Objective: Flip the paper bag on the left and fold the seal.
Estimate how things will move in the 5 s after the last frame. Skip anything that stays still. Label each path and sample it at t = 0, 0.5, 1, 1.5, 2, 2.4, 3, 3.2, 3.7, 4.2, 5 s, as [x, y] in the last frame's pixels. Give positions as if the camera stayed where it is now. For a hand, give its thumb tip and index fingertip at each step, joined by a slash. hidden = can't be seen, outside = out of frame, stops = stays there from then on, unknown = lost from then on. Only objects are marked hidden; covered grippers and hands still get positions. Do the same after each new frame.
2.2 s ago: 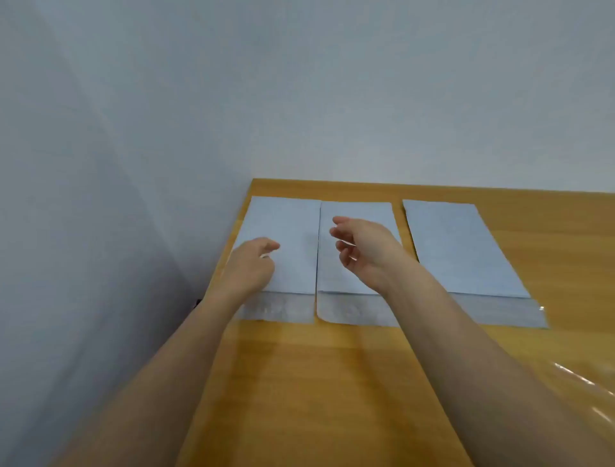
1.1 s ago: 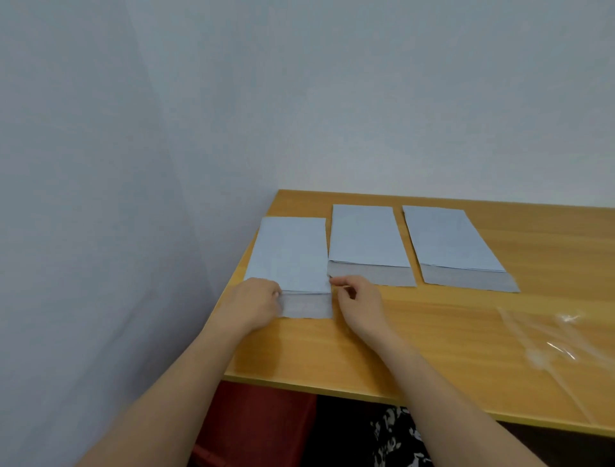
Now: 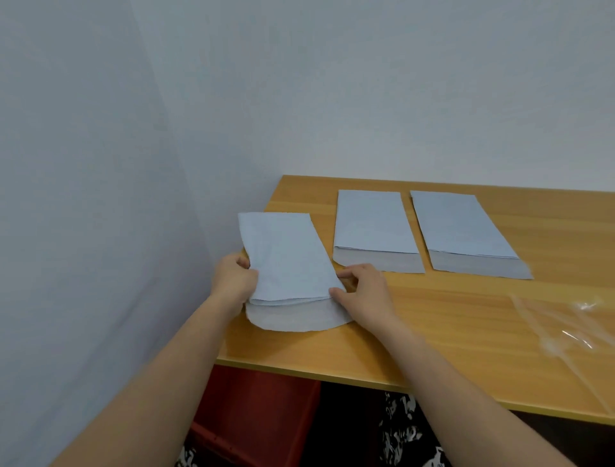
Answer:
white mailing bag: [291, 268] [284, 223] [326, 287] [327, 306] [325, 302] [328, 316] [322, 314] [322, 317] [330, 320] [332, 320] [334, 329]
left hand: [251, 273]/[252, 272] [259, 187]/[284, 176] [312, 257]/[296, 235] [321, 283]/[313, 258] [321, 285]/[304, 261] [311, 290]/[296, 264] [299, 276]/[288, 256] [287, 269]/[290, 278] [281, 269]/[263, 256] [280, 270]/[272, 259] [275, 267]/[281, 265]
right hand: [333, 285]/[338, 269] [326, 200]/[316, 189] [364, 263]/[368, 259] [331, 293]/[320, 278] [328, 288]/[326, 264] [339, 290]/[343, 265] [333, 274]/[334, 256] [340, 266]/[341, 265] [347, 255]/[353, 250] [343, 258]/[347, 252] [351, 257]/[344, 254]

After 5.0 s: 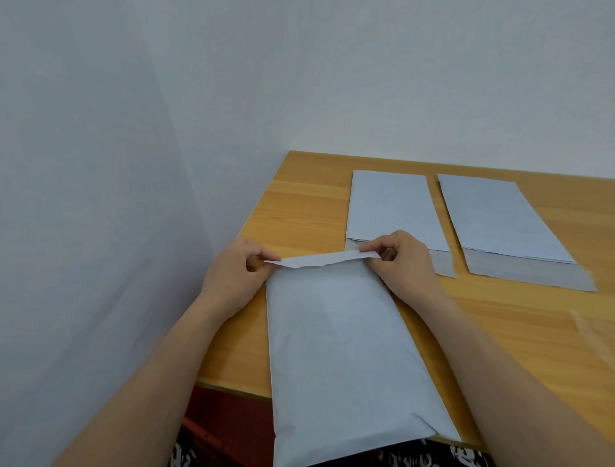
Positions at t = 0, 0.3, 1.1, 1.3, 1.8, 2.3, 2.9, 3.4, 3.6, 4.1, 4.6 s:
white mailing bag: [342, 337] [340, 337] [343, 348] [339, 360] [338, 361] [335, 362] [336, 358] [339, 359] [344, 360] [348, 369] [320, 257]
left hand: [275, 261]/[282, 258] [273, 261]/[273, 266] [275, 270]/[281, 267] [270, 275]/[279, 267] [268, 279]/[274, 263] [265, 299]/[278, 265] [274, 301]/[278, 274] [276, 303]/[279, 283] [290, 280]/[269, 290] [296, 275]/[283, 272] [334, 240]/[321, 213]
right hand: [367, 252]/[360, 248] [367, 252]/[366, 250] [385, 267]/[362, 256] [387, 275]/[373, 268] [264, 303]/[277, 263] [273, 299]/[278, 265] [315, 294]/[327, 261] [341, 296]/[361, 265] [340, 298]/[370, 266] [348, 259]/[347, 229] [377, 287]/[376, 293]

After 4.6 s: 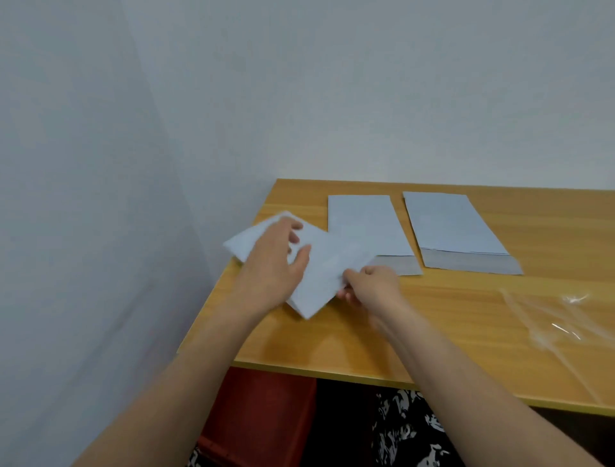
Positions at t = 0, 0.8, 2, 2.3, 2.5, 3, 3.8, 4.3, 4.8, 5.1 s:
white mailing bag: [303, 258] [310, 271] stops
left hand: [310, 242]/[300, 223] [307, 320]/[296, 294] [289, 312]/[286, 307] [283, 323]/[284, 323] [284, 328]/[286, 328] [286, 329]/[284, 330] stops
right hand: [348, 279]/[347, 283] [315, 291]/[334, 317] [334, 303]/[332, 300] [339, 318]/[338, 317] [337, 323]/[333, 322] [280, 311]/[275, 307] [281, 308]/[279, 317] [283, 310]/[283, 315] [301, 300]/[301, 304] [316, 300]/[317, 303]

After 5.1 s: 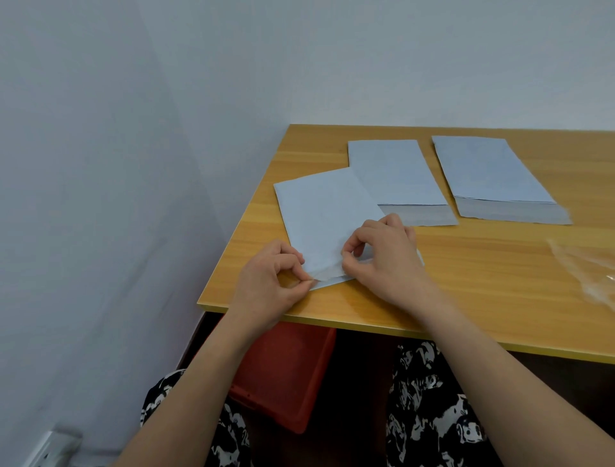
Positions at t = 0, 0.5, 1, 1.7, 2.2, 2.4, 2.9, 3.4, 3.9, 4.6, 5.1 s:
left hand: [314, 282]/[307, 284] [335, 274]/[327, 265] [328, 275]/[329, 271] [329, 276]/[328, 271] [344, 267]/[343, 248] [350, 271]/[355, 263] [348, 272]/[353, 268] stops
right hand: [343, 251]/[344, 253] [346, 253]/[347, 256] [353, 250]/[355, 255] [389, 232]/[386, 238] [398, 235]/[393, 239] [395, 235]/[392, 240] [413, 233]/[406, 235] [437, 223]/[437, 225] [418, 244]/[412, 240] [494, 224]/[489, 225] [552, 224]/[544, 202]

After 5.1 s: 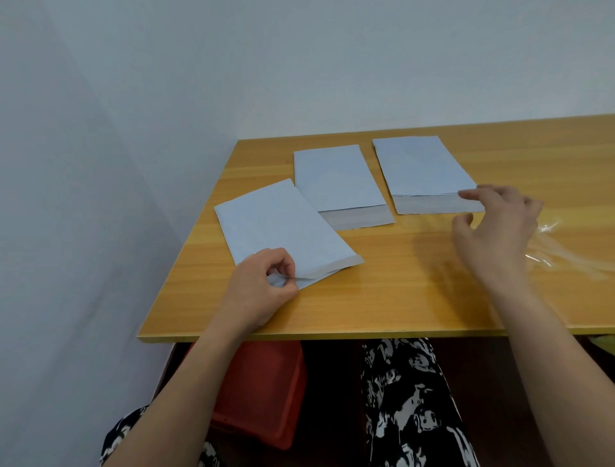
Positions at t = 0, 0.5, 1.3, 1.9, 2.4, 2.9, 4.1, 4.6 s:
left hand: [292, 281]/[292, 278] [292, 278]/[292, 276] [270, 284]/[257, 271] [260, 269]/[251, 269] [258, 270]/[249, 263] [245, 270]/[248, 260] [241, 307]/[243, 294] [239, 305]/[243, 295]
right hand: [468, 214]/[461, 194] [337, 278]/[317, 240] [326, 255]/[333, 244] [331, 238]/[344, 247] [333, 237]/[342, 241] [350, 236]/[346, 232] [260, 312]/[258, 269] [293, 291]/[295, 254]

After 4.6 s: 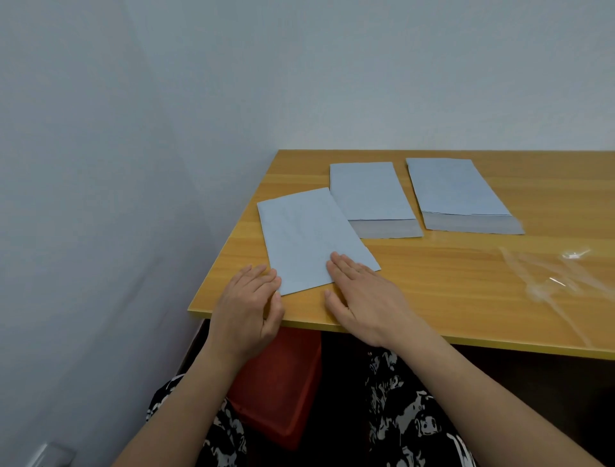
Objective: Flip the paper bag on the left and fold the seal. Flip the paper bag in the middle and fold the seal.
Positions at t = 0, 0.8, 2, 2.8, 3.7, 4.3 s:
white mailing bag: [311, 238] [318, 235] [308, 230] [311, 195] [308, 170] [312, 189]
white mailing bag: [370, 196] [370, 196] [370, 196] [369, 194] [370, 194] [373, 216]
left hand: [276, 293]/[278, 287] [348, 282]/[341, 256] [322, 289]/[304, 253] [348, 269]/[322, 249] [312, 220]/[307, 212] [319, 234]/[314, 246]
right hand: [325, 287]/[328, 255] [354, 274]/[357, 246] [350, 273]/[356, 244] [364, 235]/[373, 210] [364, 233]/[370, 211] [373, 249]/[371, 247]

